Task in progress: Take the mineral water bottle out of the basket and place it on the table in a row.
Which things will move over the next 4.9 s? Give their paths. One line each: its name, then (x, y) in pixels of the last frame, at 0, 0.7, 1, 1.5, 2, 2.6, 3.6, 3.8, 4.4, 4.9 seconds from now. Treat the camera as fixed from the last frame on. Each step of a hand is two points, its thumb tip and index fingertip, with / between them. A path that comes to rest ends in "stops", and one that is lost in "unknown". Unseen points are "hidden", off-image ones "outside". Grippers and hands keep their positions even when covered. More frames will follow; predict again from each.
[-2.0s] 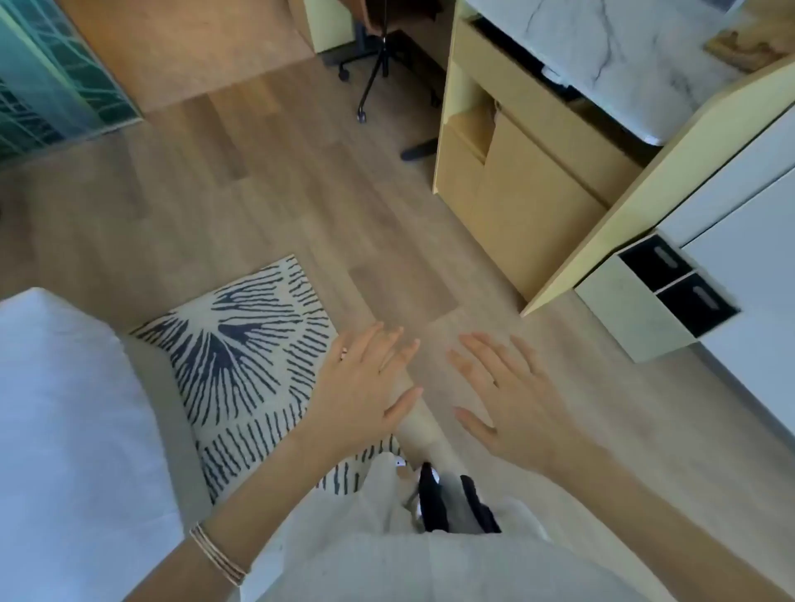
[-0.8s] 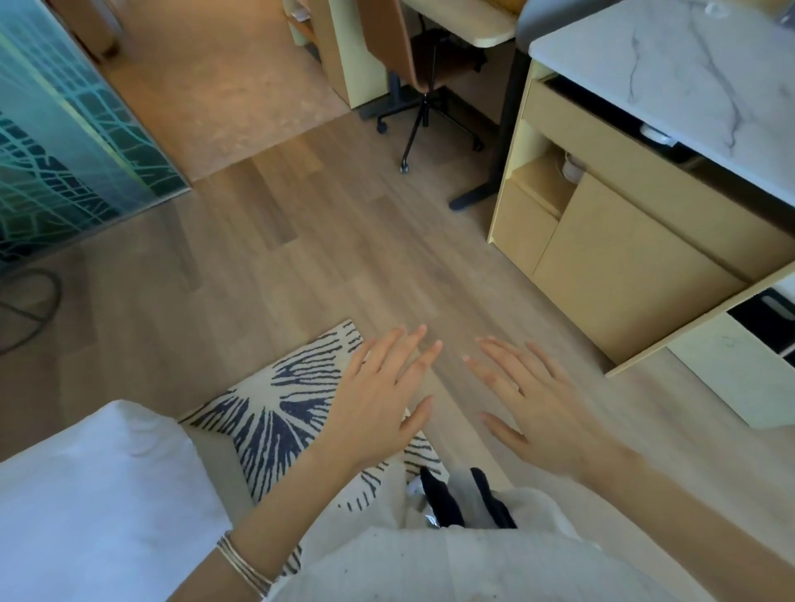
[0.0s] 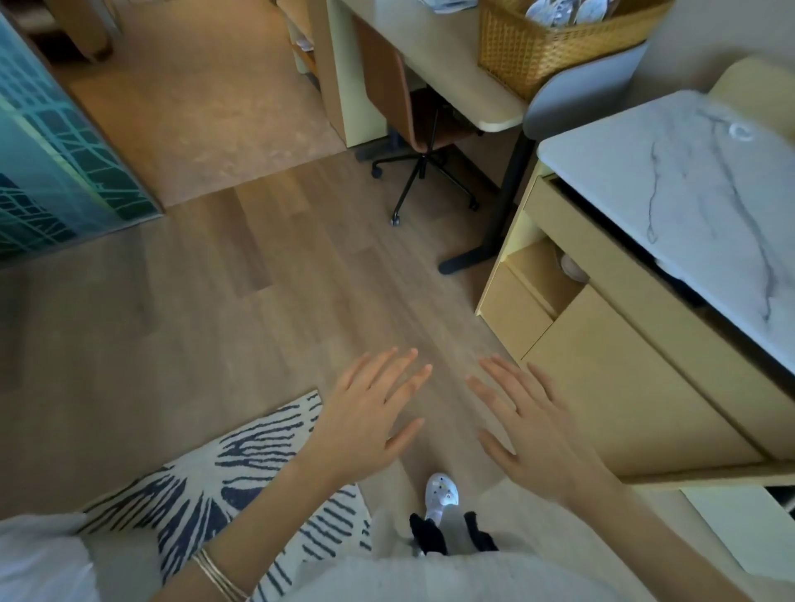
clear water bottle with blue band: hidden (561, 17) (561, 17) (561, 17) (561, 17) (561, 17) (555, 21) (554, 21) outside outside
white paper bottle neck tag: hidden (545, 16) (545, 16) (545, 16) (545, 16) (545, 16) (554, 24) (554, 22) outside outside
left hand: (420, 415)/(422, 367) (426, 213)/(429, 193) (406, 133)/(413, 118) (418, 100)/(427, 87) (465, 27)/(475, 17) (502, 6)/(514, 4) (505, 16)/(509, 21) (503, 16)/(507, 21) (487, 3)/(496, 9) outside
right hand: (478, 429)/(470, 376) (459, 224)/(460, 207) (437, 149)/(446, 123) (443, 122)/(454, 104) (485, 43)/(498, 24) (520, 7)/outside (546, 13)/outside (544, 14)/outside outside outside

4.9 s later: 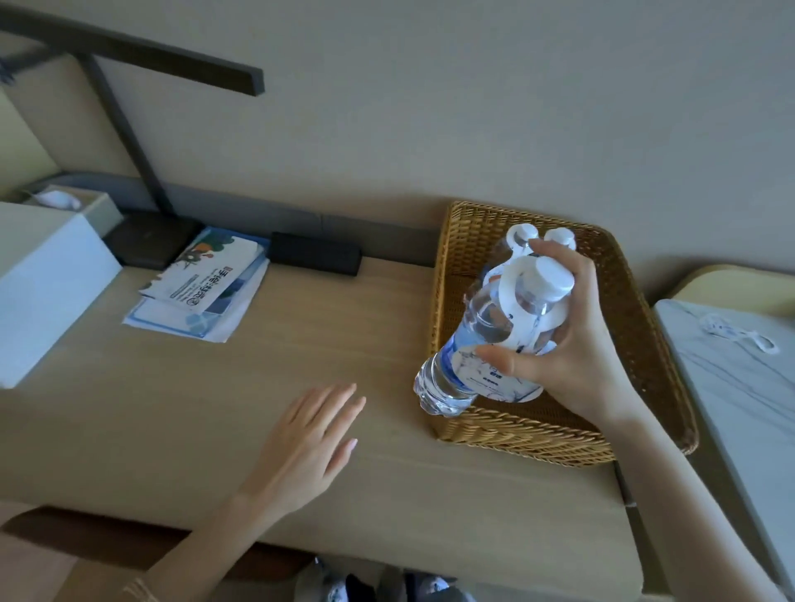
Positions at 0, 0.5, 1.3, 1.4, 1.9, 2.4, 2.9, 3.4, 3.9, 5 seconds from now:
clear water bottle with blue band: (484, 344) (336, 365) (286, 309) stops
clear water bottle with blue band: (523, 337) (523, 337) (523, 337) (523, 337) (523, 337) (523, 337) (515, 339) (514, 339) (492, 302) (343, 332)
white paper bottle neck tag: (503, 364) (336, 379) (277, 321) (275, 331) stops
left hand: (353, 435)/(357, 402) (268, 430)/(266, 424) (270, 443)/(274, 413) (270, 444)/(274, 414) (352, 408)/(362, 379) (480, 396)/(473, 367) (479, 394)/(474, 379) (469, 388)/(461, 366) (393, 392)/(397, 359) (296, 451)/(307, 421)
right hand: (483, 356)/(531, 245) (310, 378)/(329, 287) (258, 322)/(285, 253) (265, 328)/(290, 247) (453, 355)/(474, 310) (525, 378)/(554, 329) (515, 342)/(530, 284) (504, 338)/(524, 288) (472, 305)/(520, 237) (323, 328)/(345, 281)

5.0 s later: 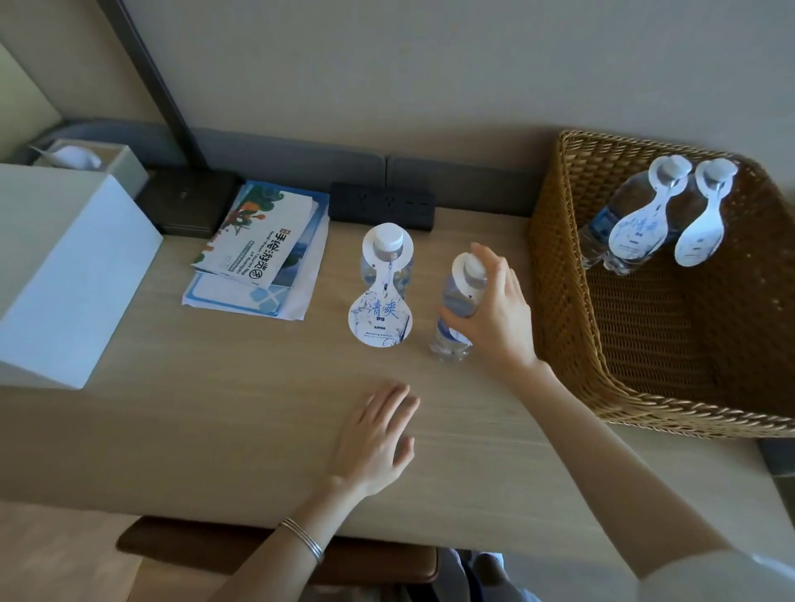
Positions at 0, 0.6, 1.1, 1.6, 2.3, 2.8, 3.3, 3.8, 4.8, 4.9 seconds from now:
clear water bottle with blue band: (625, 215) (625, 215) (625, 215) (625, 215) (625, 215) (625, 212) (626, 225) (714, 238) (410, 393) (388, 381)
white paper bottle neck tag: (642, 226) (642, 226) (642, 226) (642, 226) (642, 226) (637, 223) (655, 235) (777, 258) (423, 418) (401, 408)
left hand: (410, 441)/(413, 405) (458, 437)/(462, 408) (673, 407)/(645, 354) (713, 360)/(663, 325) (601, 256)/(577, 213) (633, 240)/(582, 232) (629, 249)/(584, 239) (631, 335)/(588, 301) (351, 497)/(339, 457) (348, 507)/(337, 461)
right hand: (441, 306)/(473, 248) (542, 287)/(568, 234) (707, 329)/(757, 272) (714, 289)/(749, 232) (650, 203)/(683, 142) (617, 218)/(635, 161) (627, 229)/(645, 174) (715, 246)/(794, 145) (397, 408)/(399, 344) (378, 397)/(378, 330)

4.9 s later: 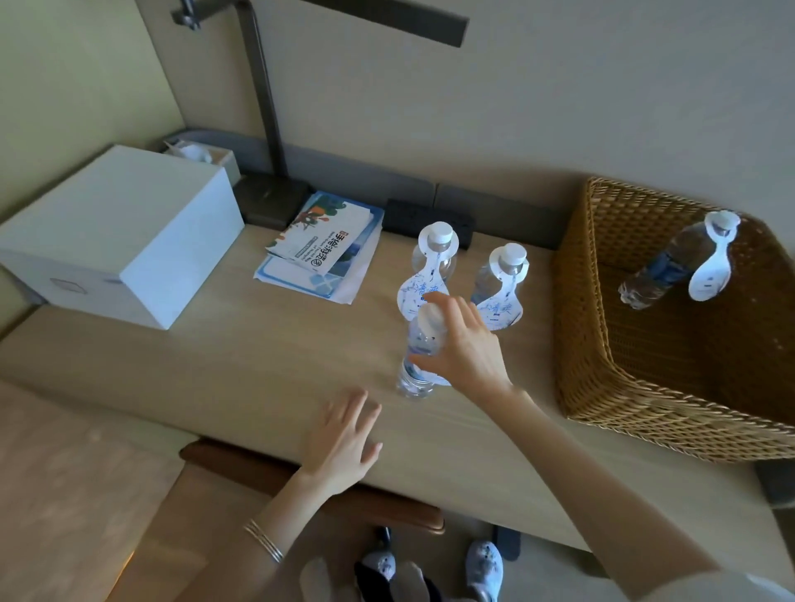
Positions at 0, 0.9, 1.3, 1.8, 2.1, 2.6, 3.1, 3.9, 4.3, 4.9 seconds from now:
clear water bottle with blue band: (424, 351) (382, 325) stops
clear water bottle with blue band: (674, 262) (674, 262) (674, 262) (674, 262) (674, 262) (669, 263) (713, 253) (561, 302) (501, 353) (501, 348)
white paper bottle neck tag: (435, 366) (368, 342) stops
white paper bottle neck tag: (712, 271) (712, 271) (712, 271) (712, 271) (712, 271) (693, 273) (751, 268) (582, 331) (506, 381) (506, 375)
left hand: (372, 461)/(367, 421) (457, 443)/(463, 410) (632, 432)/(637, 388) (741, 335)/(723, 298) (695, 289)/(676, 258) (654, 283)/(634, 258) (694, 276)/(669, 252) (480, 368)/(474, 334) (449, 408)/(446, 380) (429, 431)/(426, 400)
right hand: (417, 355)/(425, 300) (535, 345)/(553, 293) (723, 424)/(766, 379) outside (761, 264)/outside (681, 251)/(712, 212) (729, 241)/(768, 192) (554, 288)/(610, 231) (487, 345)/(527, 306) (508, 385)/(558, 312)

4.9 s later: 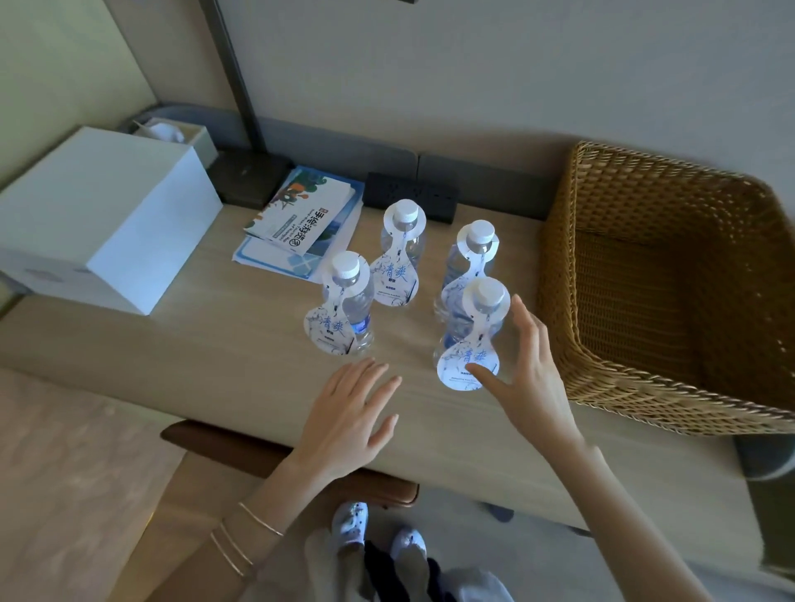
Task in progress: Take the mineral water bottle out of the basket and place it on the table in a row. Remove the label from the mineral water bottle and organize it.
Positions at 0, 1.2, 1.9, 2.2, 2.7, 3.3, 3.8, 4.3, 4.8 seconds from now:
white paper bottle neck tag: (329, 323) (329, 323) (304, 300) (314, 298) (315, 271) (307, 313) (328, 408) (365, 399) (365, 399)
left hand: (392, 412)/(392, 381) (270, 387)/(287, 363) (267, 388)/(285, 366) (268, 389)/(287, 366) (266, 388)/(287, 365) (266, 385)/(285, 362) (259, 410)/(281, 396) (287, 431)/(315, 422) (323, 434)/(353, 417)
right hand: (468, 367)/(517, 293) (336, 347)/(352, 338) (301, 306)/(300, 305) (307, 306)/(306, 300) (299, 270)/(299, 264) (291, 316)/(290, 308) (320, 404)/(331, 404) (366, 403)/(364, 405) (468, 389)/(481, 383)

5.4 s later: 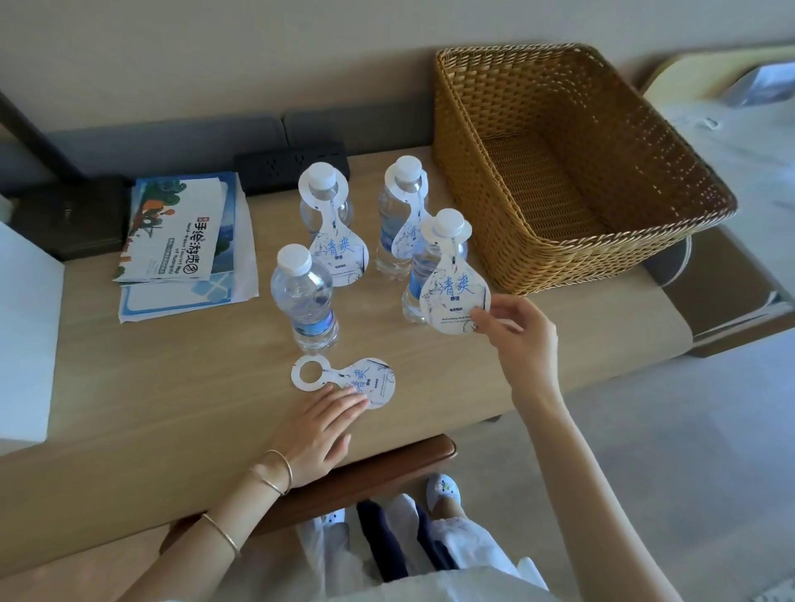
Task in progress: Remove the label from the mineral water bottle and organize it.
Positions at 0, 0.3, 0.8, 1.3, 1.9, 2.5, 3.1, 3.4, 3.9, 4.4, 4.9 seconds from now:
white paper bottle neck tag: (453, 292) (456, 283) (384, 325) (304, 399) (263, 426) (262, 376) stops
white paper bottle neck tag: (338, 248) (338, 248) (338, 248) (338, 248) (338, 248) (338, 248) (338, 248) (338, 248) (333, 242) (311, 213) (270, 208)
left hand: (348, 431)/(367, 399) (346, 431)/(365, 402) (335, 432)/(355, 414) (245, 464)/(270, 443) (233, 479)/(242, 451) (231, 452)/(252, 431) (243, 408)/(264, 384) (244, 406)/(266, 383) (242, 405)/(266, 383) (239, 406)/(265, 384) (237, 409)/(263, 387)
right hand: (473, 309)/(483, 300) (478, 297)/(487, 286) (413, 340)/(418, 324) (319, 406)/(321, 389) (278, 433)/(284, 418) (309, 395)/(313, 391) (366, 269)/(367, 267) (365, 268)/(371, 255) (360, 253)/(364, 241) (342, 203)/(335, 191) (309, 227)/(309, 215)

